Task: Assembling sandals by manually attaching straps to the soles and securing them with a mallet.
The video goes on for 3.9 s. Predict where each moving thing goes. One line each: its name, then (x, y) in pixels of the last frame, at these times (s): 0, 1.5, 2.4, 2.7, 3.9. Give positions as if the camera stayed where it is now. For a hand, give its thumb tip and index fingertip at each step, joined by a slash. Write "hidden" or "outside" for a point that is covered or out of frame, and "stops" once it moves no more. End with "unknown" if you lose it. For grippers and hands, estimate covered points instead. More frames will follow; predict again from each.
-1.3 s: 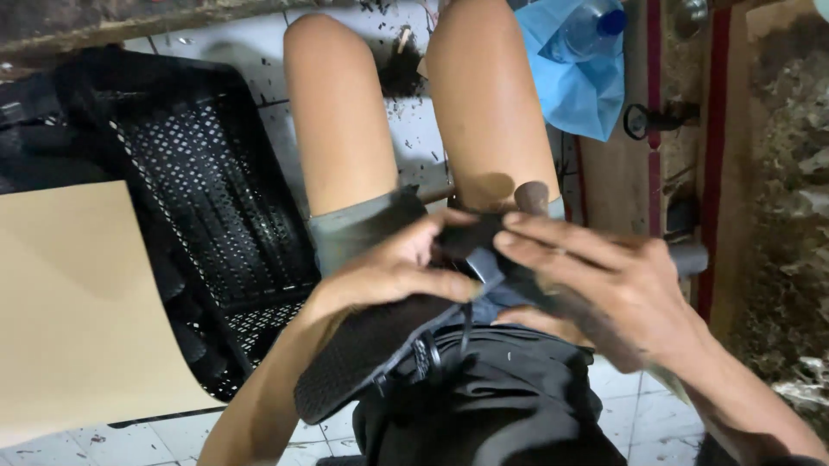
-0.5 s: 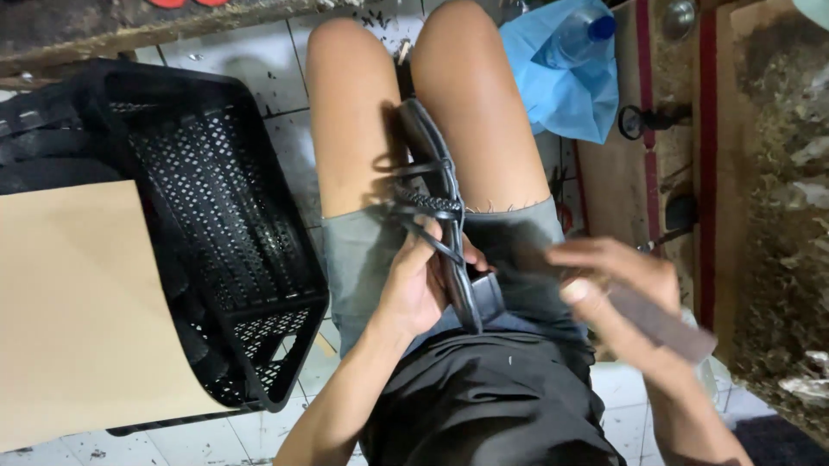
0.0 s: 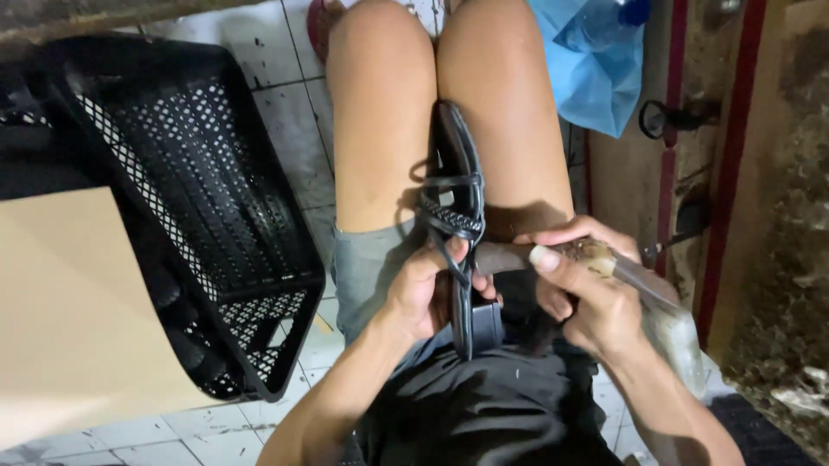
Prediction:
black strappy heeled sandal: (459, 227) (473, 304) (477, 285) (478, 286) (470, 278)
hammer with black-wrapped handle: (589, 261) (614, 329) (599, 309) (597, 313) (581, 245)
left hand: (466, 243)/(470, 261) (476, 317)/(431, 195) (482, 306)/(446, 183) (486, 298)/(446, 183) (476, 249)/(446, 175)
right hand: (534, 256)/(533, 239) (566, 342)/(572, 315) (553, 317)/(561, 298) (553, 316)/(560, 303) (545, 215)/(550, 226)

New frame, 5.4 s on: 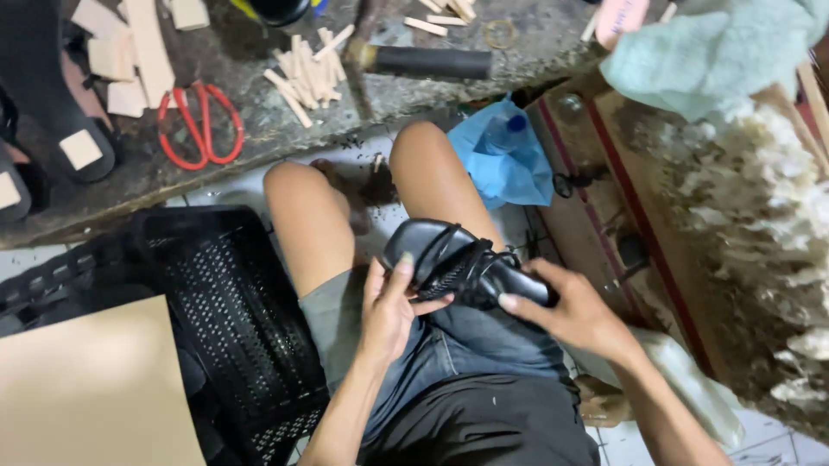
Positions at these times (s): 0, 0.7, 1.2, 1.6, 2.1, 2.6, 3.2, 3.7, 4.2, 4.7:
black strappy heeled sandal: (464, 269) (483, 262) (392, 240) (437, 243) (428, 200) stops
left hand: (410, 267)/(401, 249) (451, 275)/(453, 252) (429, 278)/(417, 294) (405, 282)/(408, 259) outside outside outside outside outside outside
right hand: (505, 313)/(512, 281) (513, 266)/(534, 270) (442, 308)/(438, 271) (527, 138)/(510, 135) unknown

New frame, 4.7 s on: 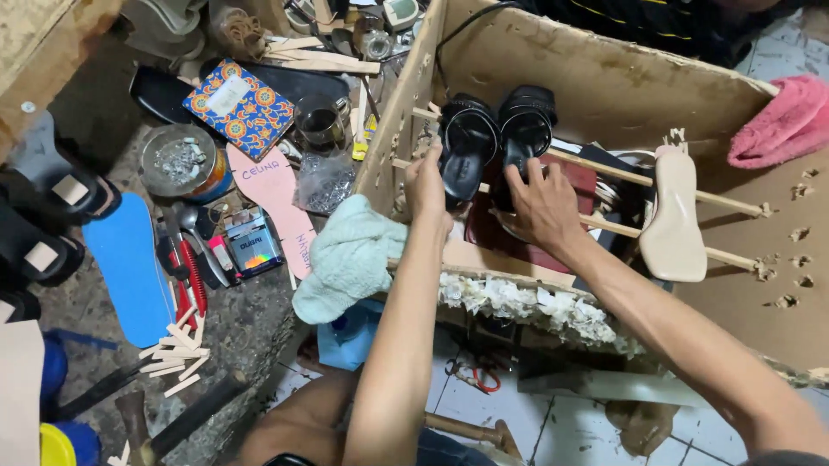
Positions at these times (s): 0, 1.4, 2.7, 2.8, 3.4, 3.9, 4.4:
black sandal with tan heel patch: (523, 140) (578, 165) (563, 161) stops
black sandal with tan heel patch: (465, 145) (461, 135) (473, 125) (510, 126) (624, 134) (615, 149) (623, 170)
left hand: (449, 140)/(439, 155) (472, 198)/(437, 165) (485, 188)/(447, 148) (491, 195)/(469, 142) (494, 227)/(507, 190) (461, 198)/(460, 182) (460, 199)/(460, 185)
right hand: (501, 219)/(515, 176) (538, 241)/(557, 208) (508, 172)/(512, 146) (512, 163)/(522, 142) (588, 168)/(625, 159) (580, 175)/(612, 174) (582, 212)/(623, 201)

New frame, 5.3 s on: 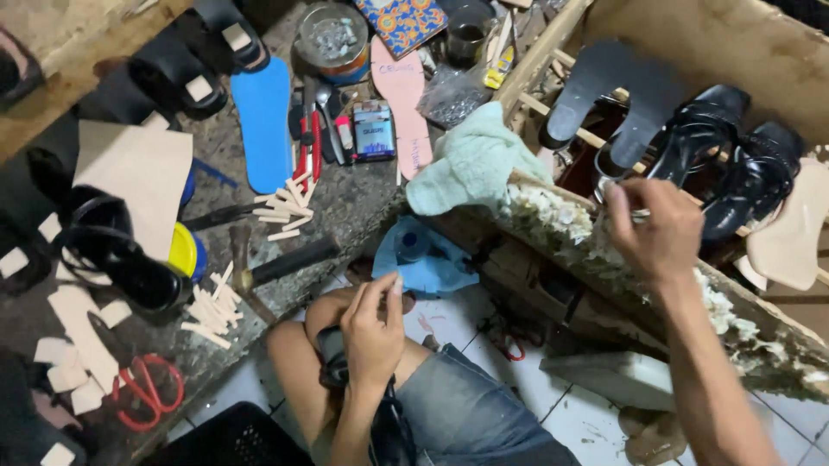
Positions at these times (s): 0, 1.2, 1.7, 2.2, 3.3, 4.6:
black strappy heeled sandal: (376, 408) outside outside outside outside outside
left hand: (400, 291)/(400, 276) outside/(346, 459) outside outside outside outside
right hand: (610, 194)/(620, 203) (376, 444)/(386, 443) outside outside outside outside

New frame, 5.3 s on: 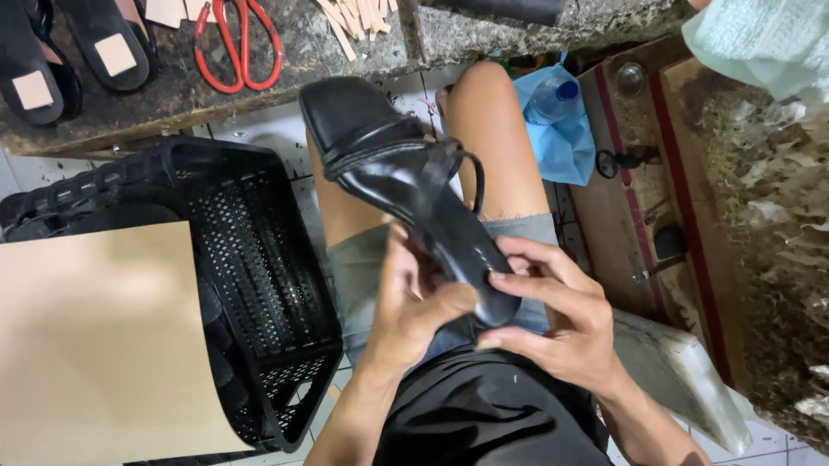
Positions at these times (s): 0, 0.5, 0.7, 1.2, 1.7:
black strappy heeled sandal: (412, 194) (397, 191) (400, 180) (401, 204) (405, 198)
left hand: (469, 281)/(444, 210) (493, 292)/(385, 198) (483, 283)/(417, 189) (466, 265)/(462, 252) (434, 263)/(415, 199)
right hand: (485, 345)/(498, 275) (524, 318)/(513, 279) (503, 327)/(504, 294) (464, 303)/(478, 242) (470, 280)/(478, 228)

